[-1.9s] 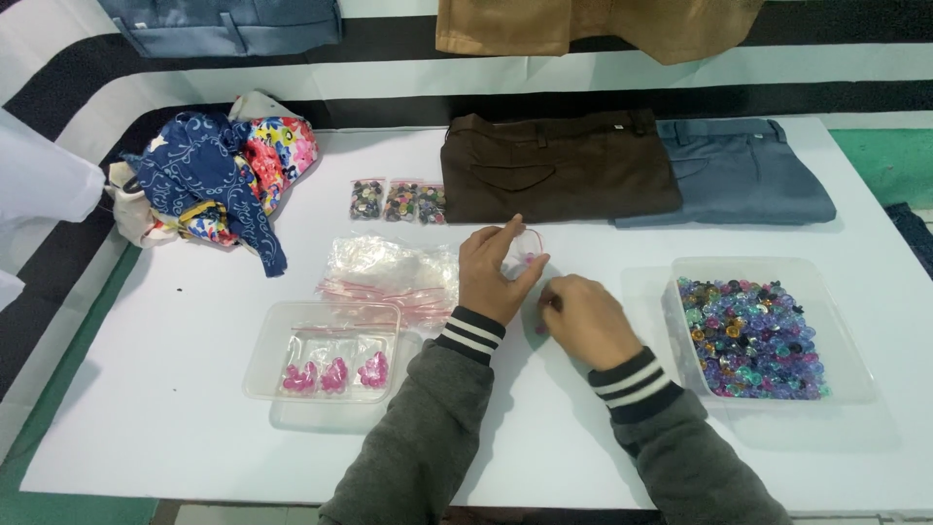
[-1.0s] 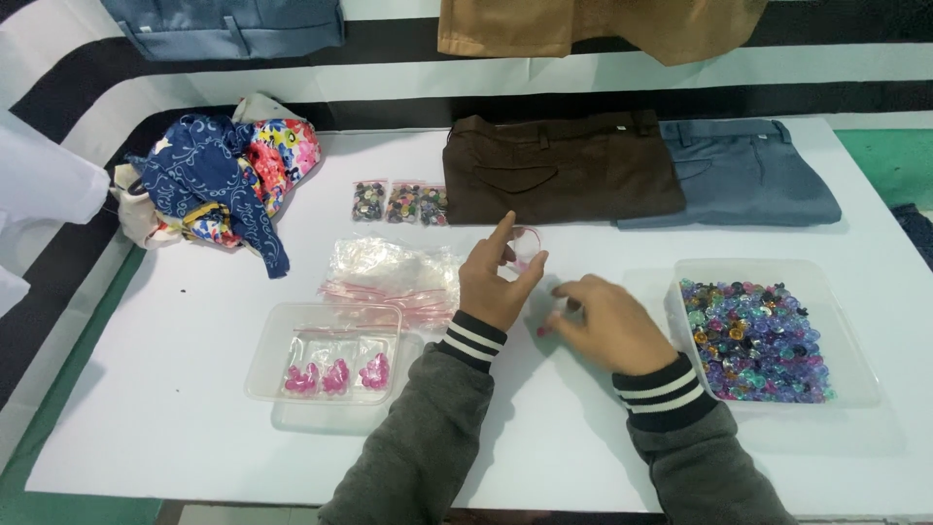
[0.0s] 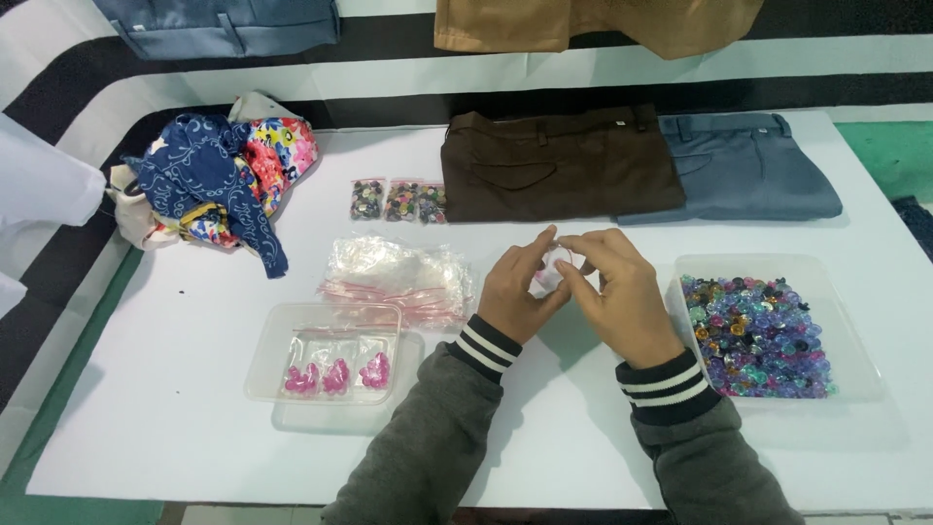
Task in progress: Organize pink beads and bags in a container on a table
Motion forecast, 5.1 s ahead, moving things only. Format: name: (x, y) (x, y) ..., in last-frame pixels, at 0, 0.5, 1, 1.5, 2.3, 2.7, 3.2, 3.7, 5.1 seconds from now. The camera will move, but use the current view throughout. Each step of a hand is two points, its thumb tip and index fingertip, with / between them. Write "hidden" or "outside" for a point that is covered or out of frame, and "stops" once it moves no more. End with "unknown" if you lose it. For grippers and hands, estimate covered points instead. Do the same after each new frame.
small clear zip bag: (550, 273) (549, 283) (536, 293) (554, 290) (475, 293) (373, 293) (361, 315) (383, 309) (383, 309)
left hand: (570, 280)/(551, 231) (567, 277)/(575, 239) (523, 277)/(523, 272) (536, 277)/(539, 262) (452, 278)/(455, 268) (359, 335)/(357, 324) (391, 355)/(370, 376) (411, 337)/(386, 321) (706, 309)/(708, 303)
right hand: (561, 262)/(559, 244) (571, 264)/(567, 266) (550, 296)/(548, 292) (549, 293)/(562, 245) (486, 301)/(481, 292) (377, 290)/(375, 258) (375, 304)/(375, 315) (401, 305)/(411, 301) (784, 307)/(765, 298)

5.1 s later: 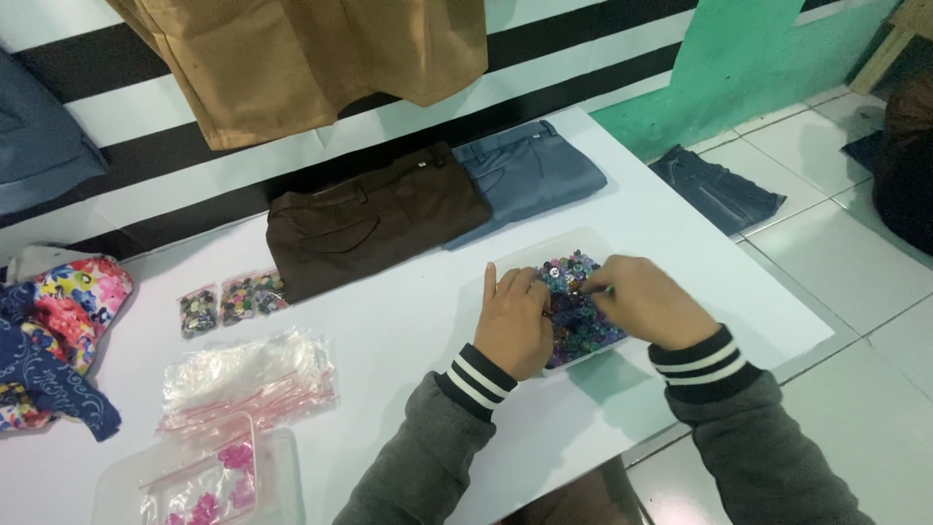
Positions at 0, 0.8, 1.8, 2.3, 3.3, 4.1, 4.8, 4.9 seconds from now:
left hand: (541, 317)/(543, 311) (553, 308)/(558, 276) (549, 325)/(546, 323) (572, 331)/(570, 332) (560, 315)/(561, 310) (560, 316)/(560, 315) (562, 295)/(564, 284) (553, 299)/(556, 287)
right hand: (594, 293)/(582, 290) (564, 291)/(557, 262) (579, 301)/(563, 293) (629, 302)/(603, 292) (609, 305)/(595, 293) (590, 305)/(574, 299) (580, 287)/(566, 267) (569, 289)/(554, 270)

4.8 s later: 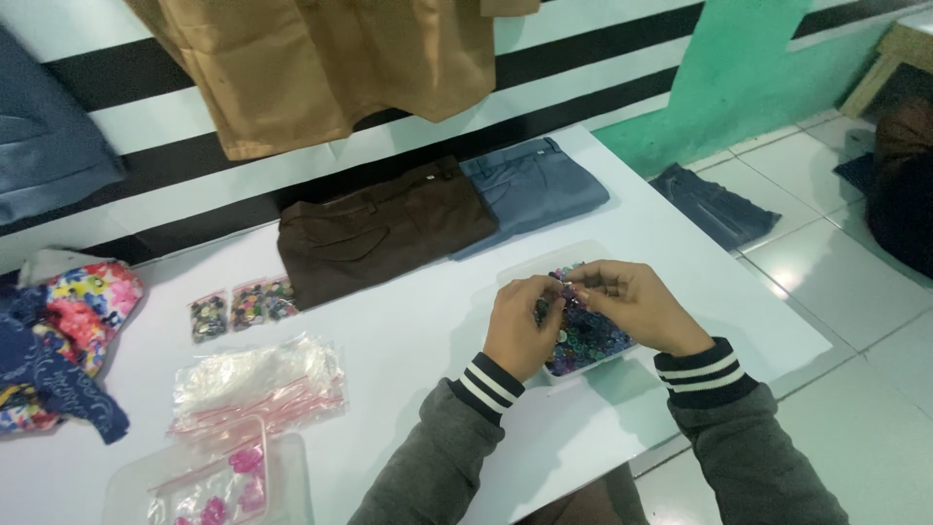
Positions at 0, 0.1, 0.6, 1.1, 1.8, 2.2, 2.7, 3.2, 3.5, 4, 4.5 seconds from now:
pink bead: (574, 293) (562, 294) (406, 329) (381, 343) (402, 331) stops
left hand: (560, 301)/(562, 291) (552, 305)/(554, 293) (421, 336)/(417, 323) (386, 352)/(387, 344) (394, 350)/(375, 326) (423, 353)/(425, 334) (546, 312)/(555, 300) (593, 464)/(598, 415) (532, 301)/(540, 291) (527, 313)/(540, 301) (532, 303)/(536, 298)
right hand: (578, 294)/(564, 274) (567, 295)/(553, 277) (425, 333)/(416, 325) (396, 345)/(394, 341) (414, 354)/(407, 329) (447, 392)/(439, 376) (552, 298)/(544, 289) (543, 313)/(528, 297) (577, 310)/(557, 313) (575, 310)/(555, 305) (580, 317)/(563, 312)

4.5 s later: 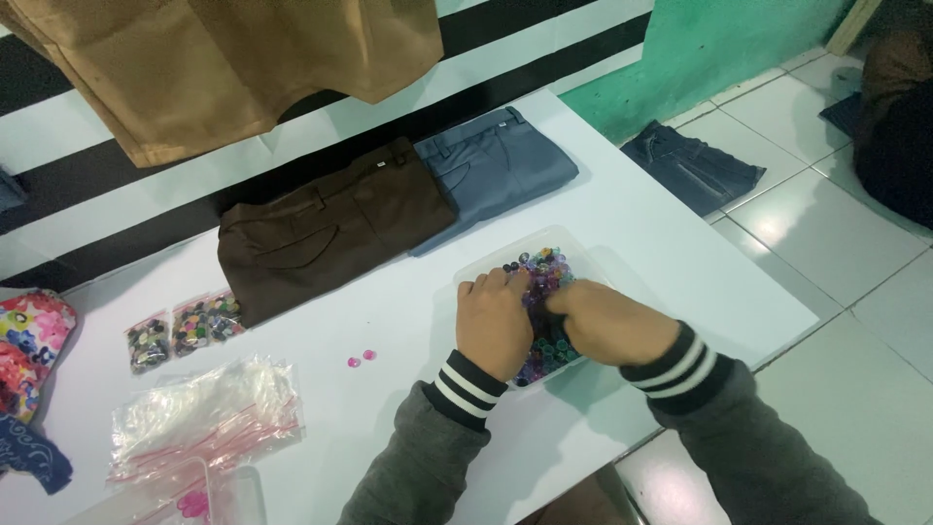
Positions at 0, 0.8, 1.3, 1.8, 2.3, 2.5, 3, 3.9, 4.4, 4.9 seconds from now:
pink bead: hidden hidden hidden hidden hidden hidden hidden (405, 321) (378, 347) (383, 356)
pink bead: hidden hidden hidden hidden hidden hidden hidden (411, 317) (386, 343) (392, 349)
left hand: (512, 302)/(517, 295) (522, 301)/(525, 282) (536, 287)/(539, 275) (521, 295)/(527, 287) (515, 301)/(518, 292) (520, 296)/(523, 280) (521, 288)/(523, 276) (406, 331)/(402, 320) (382, 359)/(378, 351) (356, 347)/(354, 337)
right hand: (565, 315)/(548, 308) (560, 284)/(552, 280) (556, 279)/(547, 278) (568, 285)/(556, 272) (560, 291)/(554, 287) (555, 285)/(546, 279) (534, 287)/(522, 277) (414, 329)/(405, 325) (387, 347)/(384, 343) (385, 330)/(382, 326)

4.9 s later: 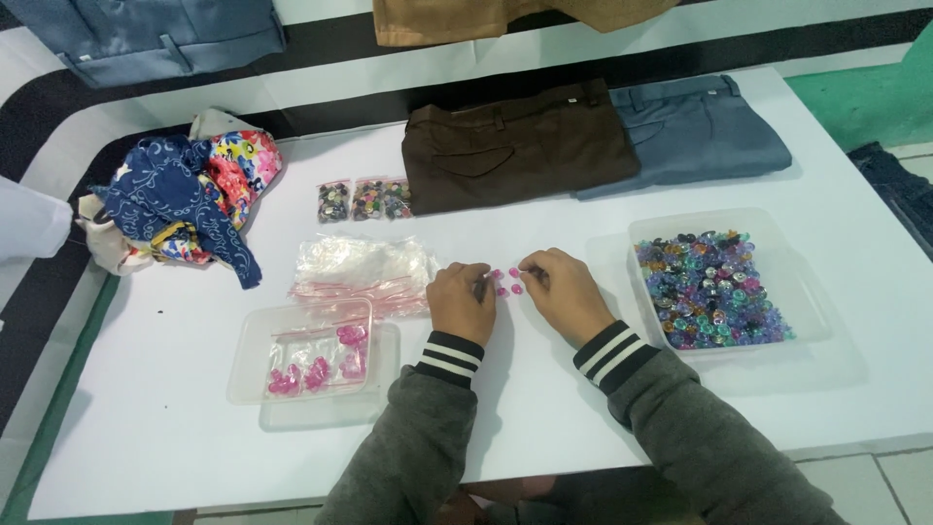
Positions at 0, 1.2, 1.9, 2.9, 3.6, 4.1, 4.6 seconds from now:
left hand: (486, 282)/(486, 273) (514, 290)/(512, 285) (673, 286)/(697, 265) (642, 289)/(655, 285) (641, 294)/(653, 289) (675, 312)/(680, 310) (657, 297)/(662, 281)
right hand: (524, 275)/(520, 271) (533, 301)/(528, 292) (679, 309)/(683, 278) (698, 288)/(688, 281) (710, 290)/(707, 292) (729, 311)/(713, 313) (704, 284)/(703, 275)

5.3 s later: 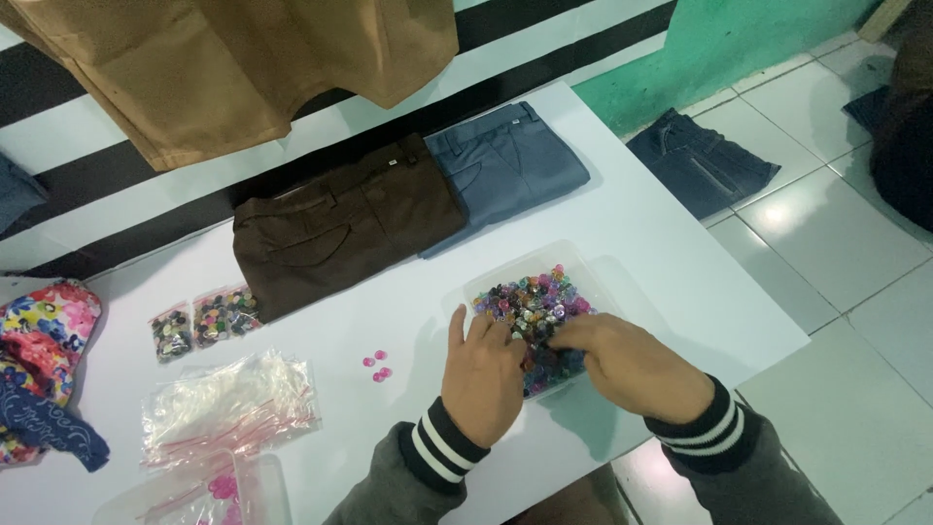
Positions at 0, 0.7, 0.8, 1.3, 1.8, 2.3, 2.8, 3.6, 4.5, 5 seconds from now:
left hand: (508, 358)/(515, 360) (511, 367)/(519, 337) (515, 365)/(521, 341) (507, 351)/(511, 345) (515, 349)/(516, 334) (507, 328)/(503, 310) (512, 334)/(513, 324) (499, 333)/(509, 315) (516, 308)/(518, 303) (526, 311)/(528, 305)
right hand: (589, 350)/(546, 345) (558, 349)/(557, 346) (565, 348)/(557, 337) (567, 349)/(546, 337) (556, 341)/(552, 342) (592, 334)/(581, 332) (580, 314)/(575, 305) (553, 306)/(547, 302) (578, 301)/(577, 294) (560, 303)/(554, 295)

